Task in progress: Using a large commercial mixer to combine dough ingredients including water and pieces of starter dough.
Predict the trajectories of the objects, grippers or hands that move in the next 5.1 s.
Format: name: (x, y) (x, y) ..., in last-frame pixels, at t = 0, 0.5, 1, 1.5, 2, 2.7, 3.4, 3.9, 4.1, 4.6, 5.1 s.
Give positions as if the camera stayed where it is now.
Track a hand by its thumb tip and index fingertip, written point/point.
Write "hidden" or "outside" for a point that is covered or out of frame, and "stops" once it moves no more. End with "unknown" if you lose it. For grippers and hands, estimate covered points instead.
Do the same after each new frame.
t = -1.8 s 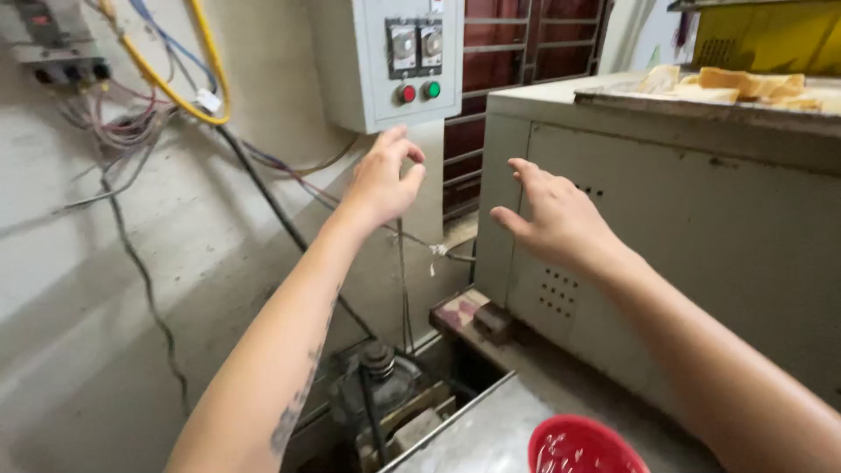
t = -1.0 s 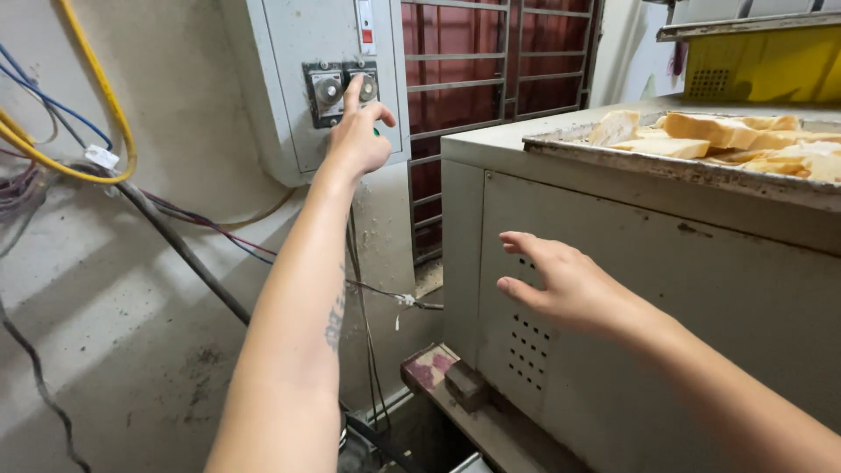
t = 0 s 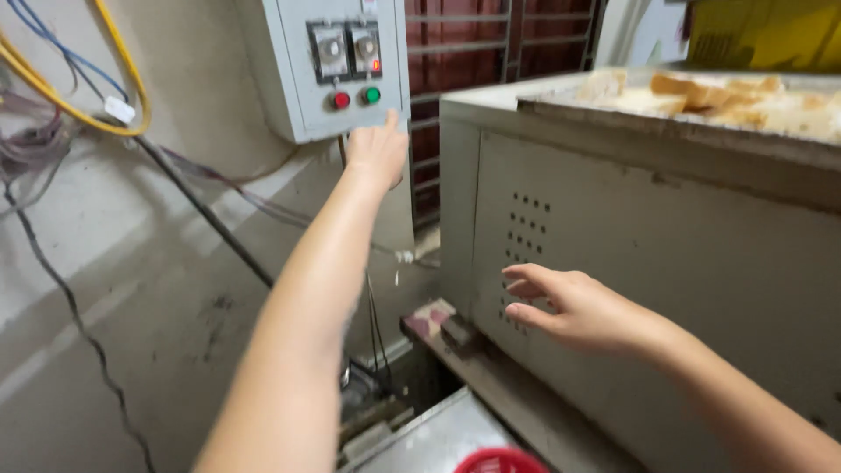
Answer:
red plastic scoop with cream handle: (501, 464) (501, 464) outside outside outside outside outside outside outside outside outside
left hand: (387, 166)/(390, 148) (394, 450)/(411, 423) outside outside outside outside outside outside outside outside outside
right hand: (511, 308)/(502, 268) outside outside outside outside outside outside outside outside outside outside

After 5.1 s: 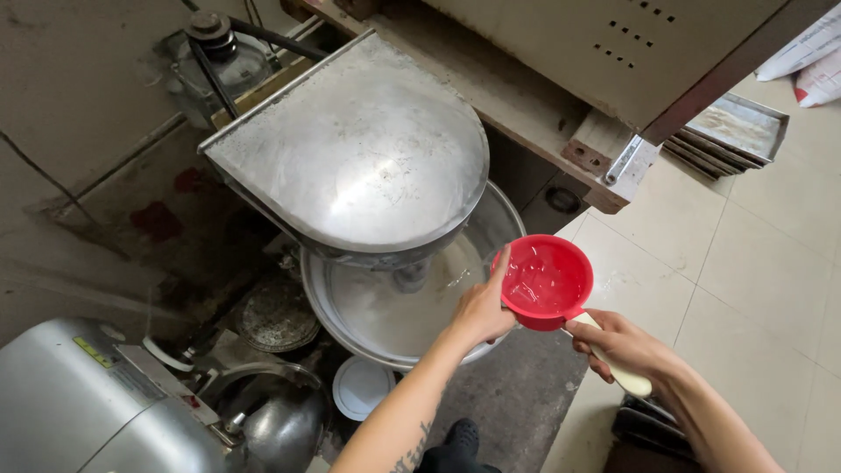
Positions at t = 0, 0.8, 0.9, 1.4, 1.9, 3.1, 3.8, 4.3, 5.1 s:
red plastic scoop with cream handle: (543, 280) (544, 271) (546, 270) (548, 266) (546, 266) (538, 263) (534, 252) (541, 251) (564, 267)
left hand: (506, 314)/(502, 241) (508, 314)/(503, 243) (514, 312)/(504, 241) (519, 308)/(503, 241) (522, 307)/(500, 244) (516, 306)/(495, 240) (514, 291)/(493, 229) (523, 296)/(501, 230) (545, 310)/(523, 247)
right hand: (568, 324)/(578, 341) (570, 310)/(583, 330) (574, 308)/(587, 326) (580, 303)/(591, 318) (578, 300)/(593, 317) (566, 293)/(582, 309) (562, 283)/(574, 296) (569, 283)/(581, 297) (594, 302)/(611, 316)

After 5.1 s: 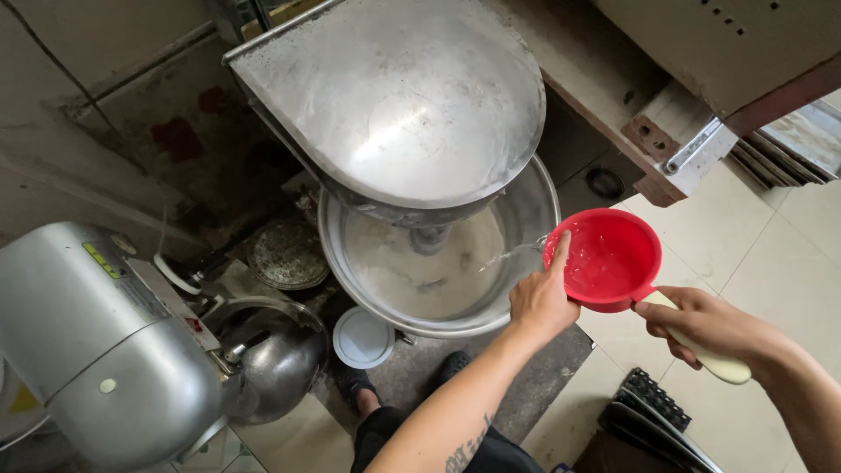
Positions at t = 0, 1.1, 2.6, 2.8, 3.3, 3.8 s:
red plastic scoop with cream handle: (603, 259) (606, 269) (600, 287) (595, 289) (578, 294) (558, 299)
left hand: (570, 300)/(562, 227) (572, 313)/(560, 236) (566, 332)/(554, 252) (562, 331)/(549, 254) (551, 337)/(534, 261) (532, 344)/(515, 264)
right hand: (630, 303)/(643, 322) (636, 315)/(644, 331) (627, 335)/(637, 351) (623, 340)/(635, 355) (605, 345)/(614, 357) (582, 355)/(594, 369)

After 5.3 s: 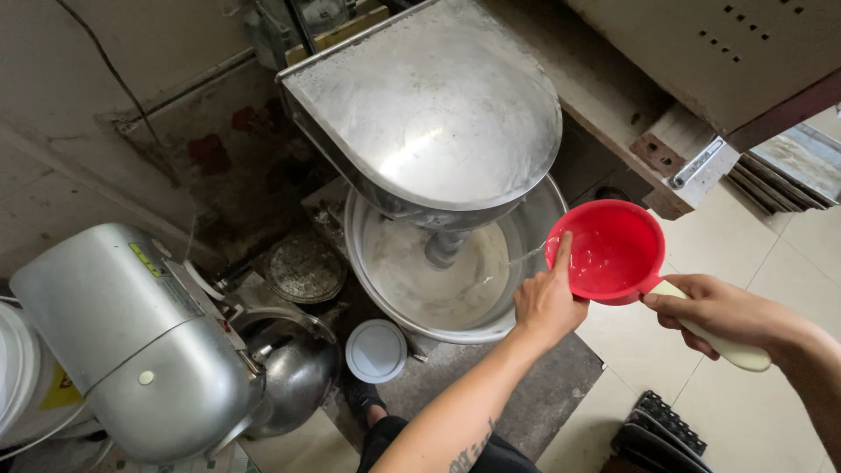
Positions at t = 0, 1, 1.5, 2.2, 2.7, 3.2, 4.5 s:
red plastic scoop with cream handle: (606, 251) (609, 249) (610, 249) (610, 246) (613, 242) (618, 241) (637, 257)
left hand: (585, 296)/(562, 228) (588, 295)/(565, 226) (589, 295)/(565, 224) (589, 293)/(564, 222) (595, 289)/(568, 218) (597, 287)/(575, 219) (610, 303)/(594, 234)
right hand: (638, 296)/(647, 304) (639, 294)/(650, 302) (640, 296)/(652, 305) (641, 293)/(653, 303) (644, 288)/(654, 295) (649, 286)/(659, 295) (669, 304)/(681, 317)

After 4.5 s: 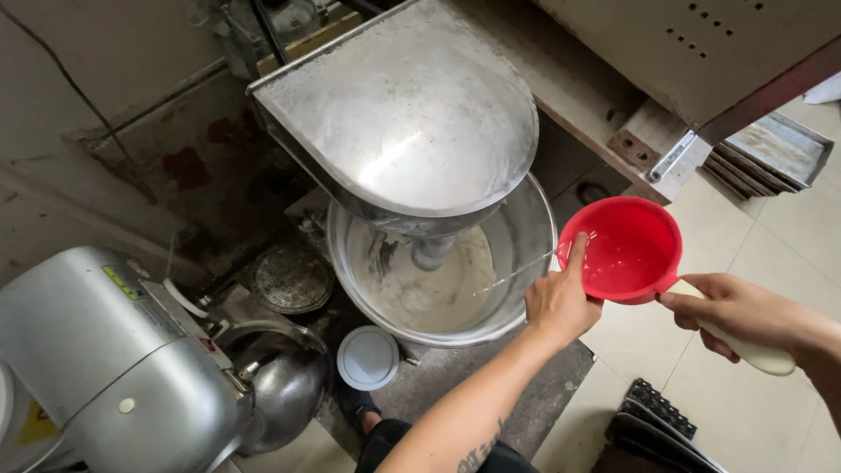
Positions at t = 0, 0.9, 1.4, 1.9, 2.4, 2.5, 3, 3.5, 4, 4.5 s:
red plastic scoop with cream handle: (620, 250) (609, 242) (617, 256) (615, 251) (600, 236) (600, 237) (604, 237) stops
left hand: (597, 297)/(577, 230) (592, 290)/(565, 223) (598, 305)/(573, 237) (599, 301)/(570, 232) (589, 287)/(557, 220) (589, 287)/(556, 220) (594, 289)/(561, 221) stops
right hand: (654, 294)/(667, 307) (645, 289)/(656, 297) (651, 303)/(664, 313) (649, 299)/(656, 305) (637, 284)/(645, 290) (636, 283)/(644, 290) (642, 283)/(655, 296) (647, 286)/(660, 299) (648, 290)/(658, 300) (646, 287)/(655, 294)

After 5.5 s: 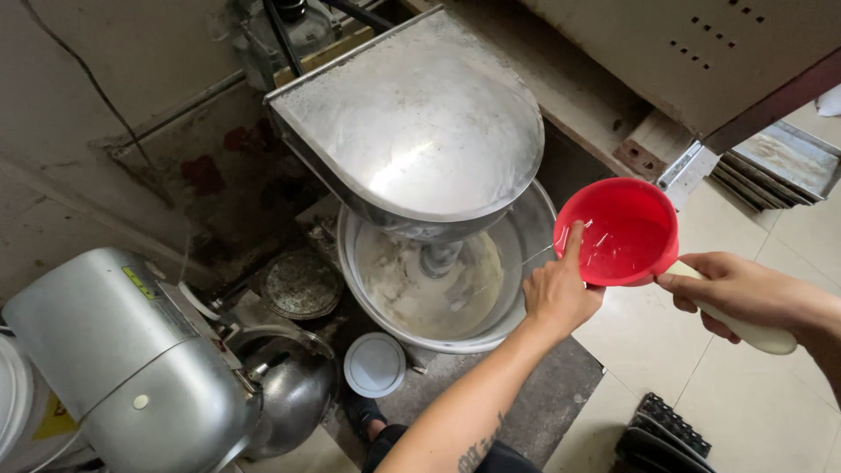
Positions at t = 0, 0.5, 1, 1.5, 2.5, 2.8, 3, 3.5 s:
red plastic scoop with cream handle: (616, 233) (621, 234) (625, 232) (622, 229) (618, 231) (605, 238) (608, 263) (649, 346)
left hand: (606, 284)/(574, 217) (605, 288)/(575, 218) (610, 287)/(582, 219) (608, 283)/(581, 216) (604, 287)/(578, 217) (574, 295)/(574, 222) (523, 281)/(532, 241) (488, 347)/(513, 299)
right hand: (652, 275)/(660, 284) (657, 278)/(663, 291) (658, 276)/(669, 288) (657, 271)/(669, 288) (653, 273)/(658, 281) (632, 279)/(626, 296) (631, 307)/(620, 328) (649, 401)/(636, 408)

